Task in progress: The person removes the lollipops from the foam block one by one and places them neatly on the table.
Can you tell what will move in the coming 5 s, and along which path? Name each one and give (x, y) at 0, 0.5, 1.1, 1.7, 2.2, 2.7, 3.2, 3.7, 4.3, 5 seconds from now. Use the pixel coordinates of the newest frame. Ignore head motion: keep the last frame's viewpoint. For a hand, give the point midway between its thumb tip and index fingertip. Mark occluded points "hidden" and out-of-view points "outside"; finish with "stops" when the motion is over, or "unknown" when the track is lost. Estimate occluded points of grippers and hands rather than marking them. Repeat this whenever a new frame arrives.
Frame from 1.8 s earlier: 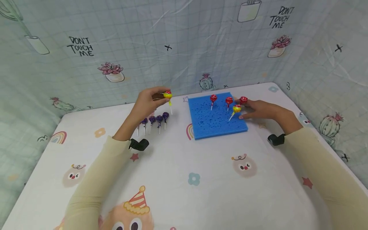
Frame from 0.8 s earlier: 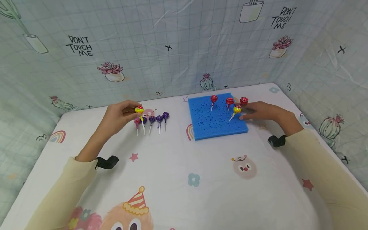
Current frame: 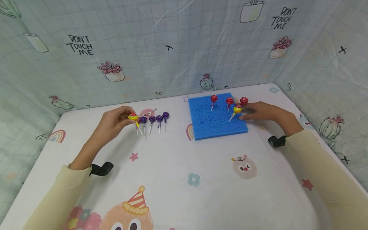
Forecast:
yellow lollipop: (133, 118) (129, 121) (127, 128) (132, 135) (134, 139) stops
left hand: (132, 119) (127, 121) (126, 128) (132, 135) (134, 138) (134, 141) (135, 140) (133, 137) (145, 122) (187, 111)

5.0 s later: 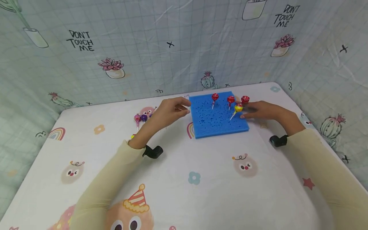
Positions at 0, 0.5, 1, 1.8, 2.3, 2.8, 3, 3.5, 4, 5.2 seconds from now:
yellow lollipop: (238, 109) (238, 109) (238, 109) (239, 109) (240, 110) (241, 112) (240, 113) (239, 112) (237, 112) (229, 104)
left hand: (188, 109) (217, 108) (231, 108) (235, 109) (239, 110) (241, 113) (241, 114) (240, 113) (239, 112) (231, 104)

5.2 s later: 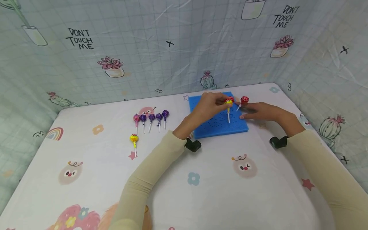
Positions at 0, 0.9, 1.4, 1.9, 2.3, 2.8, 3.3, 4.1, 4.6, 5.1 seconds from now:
yellow lollipop: (229, 104) (223, 103) (208, 102) (189, 103) (180, 106) (168, 109) (154, 114) (150, 117) (146, 120) (142, 123)
left hand: (230, 104) (224, 102) (208, 100) (191, 103) (182, 106) (168, 109) (153, 113) (150, 115) (145, 119) (141, 123)

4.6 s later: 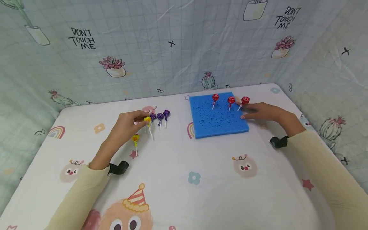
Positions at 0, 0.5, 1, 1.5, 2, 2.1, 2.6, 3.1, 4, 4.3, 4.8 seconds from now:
yellow lollipop: (148, 121) (144, 124) (143, 129) (144, 133) (144, 136) stops
left hand: (147, 120) (142, 124) (142, 128) (142, 133) (142, 134) (142, 134) (143, 126) (171, 113) (207, 96) (213, 94) (217, 98)

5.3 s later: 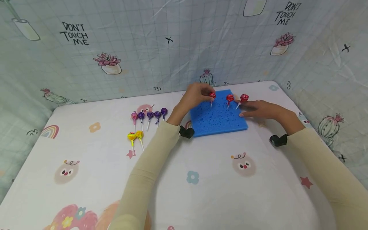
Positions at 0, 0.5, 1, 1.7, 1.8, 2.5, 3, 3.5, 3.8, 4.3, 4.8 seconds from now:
red lollipop: (213, 96) (212, 96) (211, 97) (212, 93) (213, 93) (211, 93) (201, 91) (185, 100) (174, 104) (170, 106) (161, 111)
left hand: (214, 97) (214, 97) (212, 97) (213, 92) (214, 92) (212, 92) (203, 92) (185, 102) (175, 105) (171, 106) (162, 111)

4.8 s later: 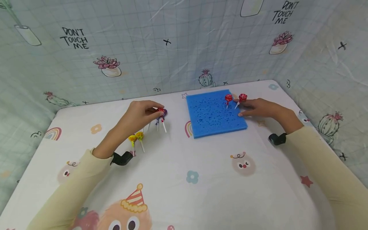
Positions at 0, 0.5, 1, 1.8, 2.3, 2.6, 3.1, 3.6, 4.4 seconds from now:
red lollipop: (160, 112) (152, 116) (148, 122) (143, 130) (146, 130) (143, 132) (144, 133) (149, 134) (143, 134)
left hand: (162, 112) (152, 117) (147, 122) (143, 131) (146, 131) (142, 133) (144, 133) (147, 134) (142, 134)

